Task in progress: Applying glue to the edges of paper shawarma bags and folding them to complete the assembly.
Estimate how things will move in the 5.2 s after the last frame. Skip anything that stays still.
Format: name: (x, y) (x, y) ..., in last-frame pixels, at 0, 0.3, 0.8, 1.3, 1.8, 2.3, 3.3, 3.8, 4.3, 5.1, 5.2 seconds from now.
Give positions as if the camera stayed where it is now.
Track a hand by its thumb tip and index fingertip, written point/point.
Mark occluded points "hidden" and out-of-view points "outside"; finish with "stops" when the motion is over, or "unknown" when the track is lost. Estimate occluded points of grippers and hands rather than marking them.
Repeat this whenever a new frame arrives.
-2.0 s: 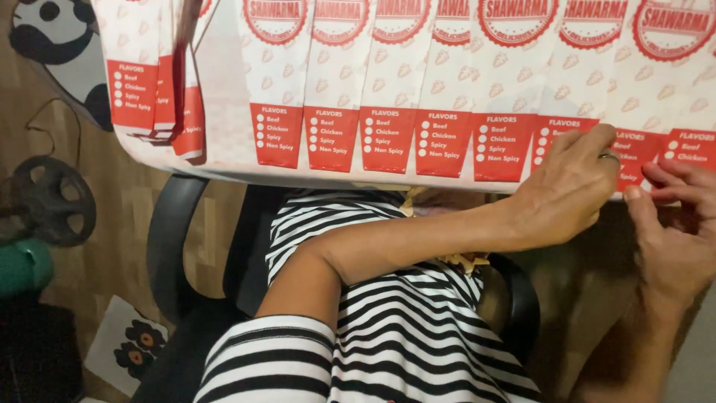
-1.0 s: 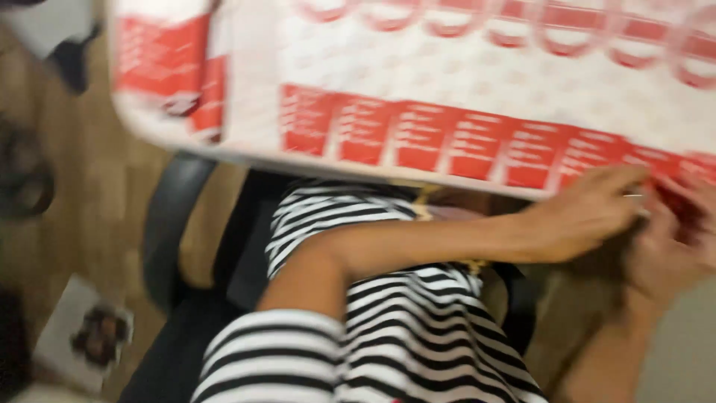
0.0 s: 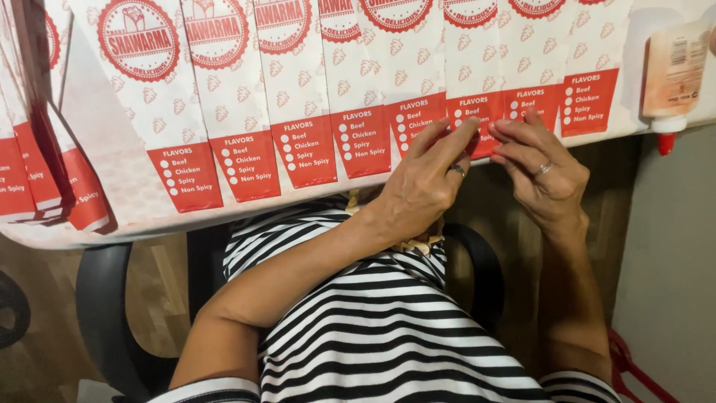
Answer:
left hand: (465, 151)/(458, 156) (462, 144)/(456, 154) (448, 151)/(464, 137) (447, 160)/(467, 145) (414, 166)/(411, 157) (412, 166)/(406, 164) (411, 158)/(412, 155) (388, 172)/(404, 160) (351, 179)/(352, 168) (353, 167)/(347, 178) (355, 166)/(347, 177)
right hand: (493, 151)/(495, 146) (490, 141)/(503, 137) (497, 132)/(506, 127) (508, 132)/(498, 125) (428, 169)/(430, 150) (433, 164)/(436, 157) (431, 146)/(444, 140) (436, 144)/(434, 135) (375, 179)/(375, 162) (373, 162)/(385, 160) (371, 163)/(387, 160)

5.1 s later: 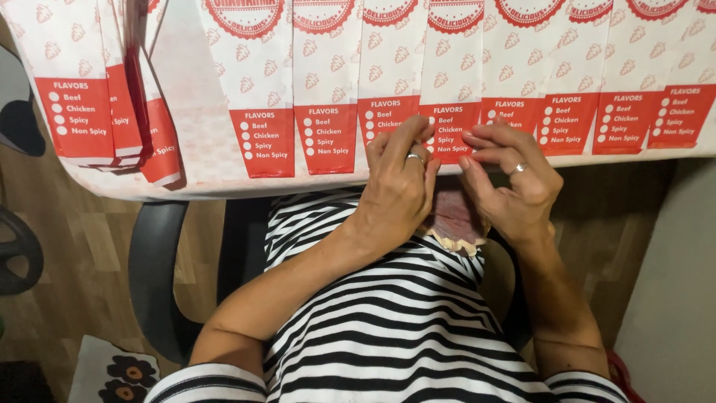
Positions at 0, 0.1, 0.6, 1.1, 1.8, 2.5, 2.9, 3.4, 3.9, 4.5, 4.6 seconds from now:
left hand: (439, 155)/(427, 165) (438, 154)/(426, 165) (438, 154)/(432, 158) (421, 163)/(431, 153) (373, 166)/(369, 160) (370, 169)/(366, 172) (373, 160)/(363, 172) (367, 157)/(365, 156) (373, 155)/(369, 155) (312, 177)/(310, 167) (310, 177)/(306, 166)
right hand: (459, 152)/(471, 152) (457, 153)/(474, 151) (463, 148)/(473, 142) (469, 151)/(464, 144) (391, 174)/(396, 161) (398, 169)/(402, 165) (397, 156)/(410, 159) (401, 152)/(412, 147) (407, 154)/(410, 150) (329, 181)/(324, 159) (334, 180)/(330, 161)

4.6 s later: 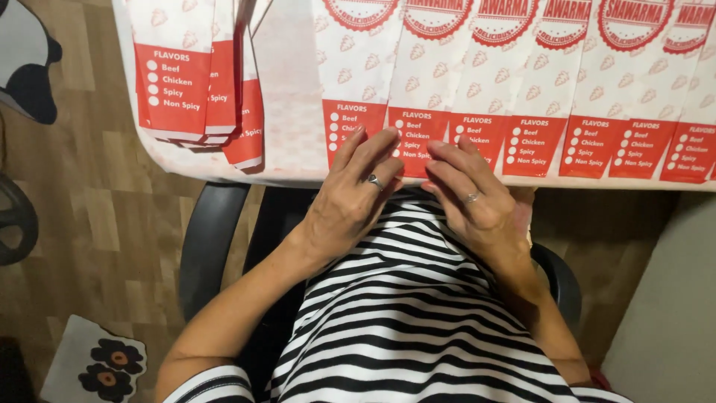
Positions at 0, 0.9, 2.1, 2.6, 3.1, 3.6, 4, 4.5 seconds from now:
left hand: (403, 176)/(400, 165) (400, 165)/(388, 177) (342, 177)/(335, 161) (337, 177)/(335, 161) (334, 168)/(328, 172) (330, 166)/(321, 169) (340, 164)/(324, 149) (438, 233)/(442, 221)
right hand: (423, 182)/(426, 162) (424, 163)/(438, 167) (424, 171)/(399, 165) (356, 182)/(358, 173) (360, 170)/(368, 175) (350, 165)/(362, 156) (363, 164)/(363, 155) (495, 209)/(510, 194)

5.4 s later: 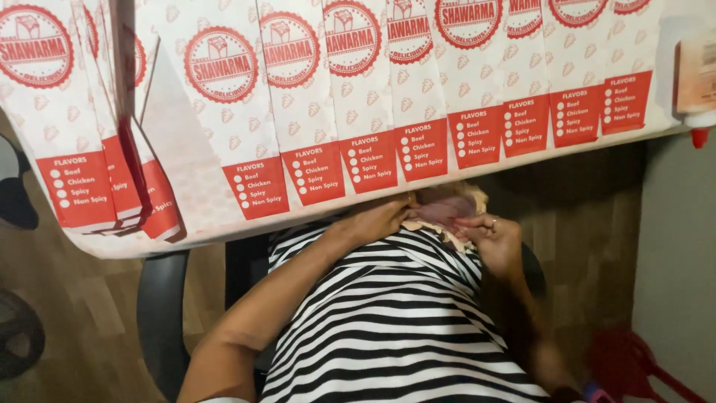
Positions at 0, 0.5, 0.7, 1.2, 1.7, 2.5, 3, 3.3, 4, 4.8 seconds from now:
batch of red and white paper shawarma bags: (431, 78) (431, 78) (431, 78) (431, 78) (431, 78) (431, 78) (425, 72) (419, 75) (429, 80) (420, 65)
left hand: (415, 218)/(419, 215) (418, 228)/(417, 227) (415, 231)/(412, 230) (410, 223)/(407, 223) (413, 226)/(412, 220) (407, 235)/(411, 235) (246, 122)/(204, 107) (286, 95)/(211, 74) (364, 73)/(302, 26) (367, 80)/(301, 25)
right hand: (459, 231)/(458, 220) (444, 228)/(444, 222) (448, 230)/(448, 224) (445, 242)/(452, 227) (456, 224)/(464, 234) (498, 222)/(502, 228) (591, 54)/(649, 11) (535, 79)/(592, 27) (468, 101)/(513, 52) (468, 93)/(485, 40)

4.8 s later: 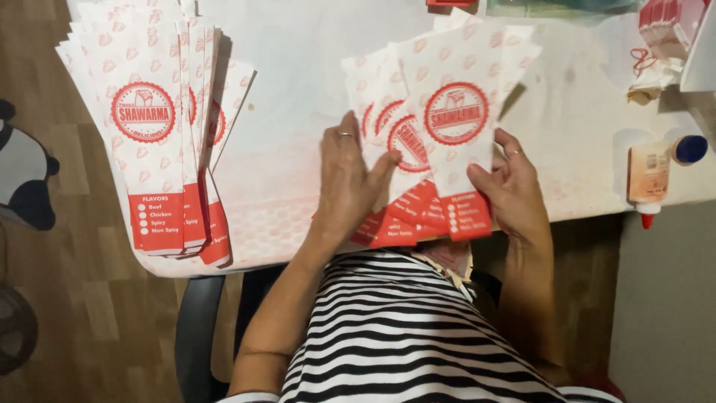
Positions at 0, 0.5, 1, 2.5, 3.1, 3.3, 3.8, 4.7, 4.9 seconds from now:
batch of red and white paper shawarma bags: (431, 134) (416, 135) (411, 134) (420, 128) (393, 114) (406, 101) (400, 107) (381, 150) (384, 166)
left hand: (397, 163)/(352, 120) (356, 155)/(335, 123) (379, 162)/(339, 130) (395, 167)/(370, 142) (359, 132)/(372, 112) (352, 136)/(379, 105) (368, 127)/(394, 108) (315, 146)/(266, 98) (312, 167)/(269, 99)
right hand: (470, 176)/(485, 138) (466, 180)/(476, 144) (453, 169)/(454, 141) (426, 155)/(454, 134) (433, 175)/(437, 142) (481, 149)/(480, 140) (479, 161)/(475, 134) (491, 168)/(482, 162) (493, 171)/(480, 156)

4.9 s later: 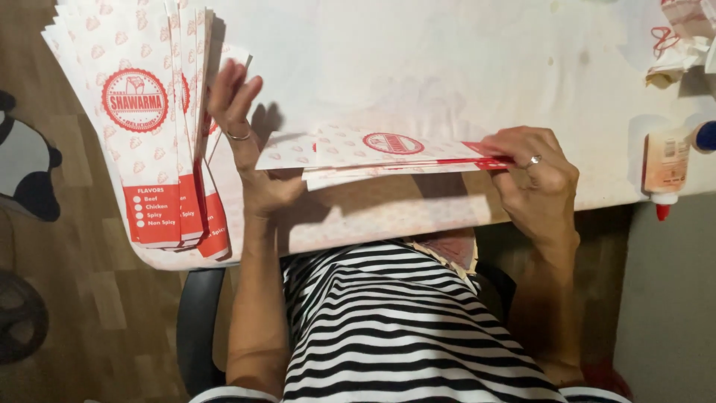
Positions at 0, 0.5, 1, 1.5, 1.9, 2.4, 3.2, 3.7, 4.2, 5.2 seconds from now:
batch of red and white paper shawarma bags: (386, 154) (429, 139) (438, 143) (437, 140) (436, 143) (437, 152) (437, 155) (435, 156) (433, 154) (430, 152)
left hand: (308, 155)/(260, 83) (380, 149)/(362, 83) (390, 148)/(363, 83) (393, 150)/(370, 87) (394, 151)/(368, 97) (388, 151)/(367, 101) (384, 153)/(364, 101) (378, 150)/(362, 103) (389, 152)/(368, 99) (391, 147)/(371, 95)
right hand: (500, 158)/(486, 142) (542, 155)/(557, 140) (552, 187)/(553, 176) (587, 181)/(584, 121) (537, 143)/(545, 141) (549, 147)/(553, 144) (526, 153)/(552, 144) (539, 167)/(564, 144) (539, 148)/(548, 146) (526, 156)/(542, 150)

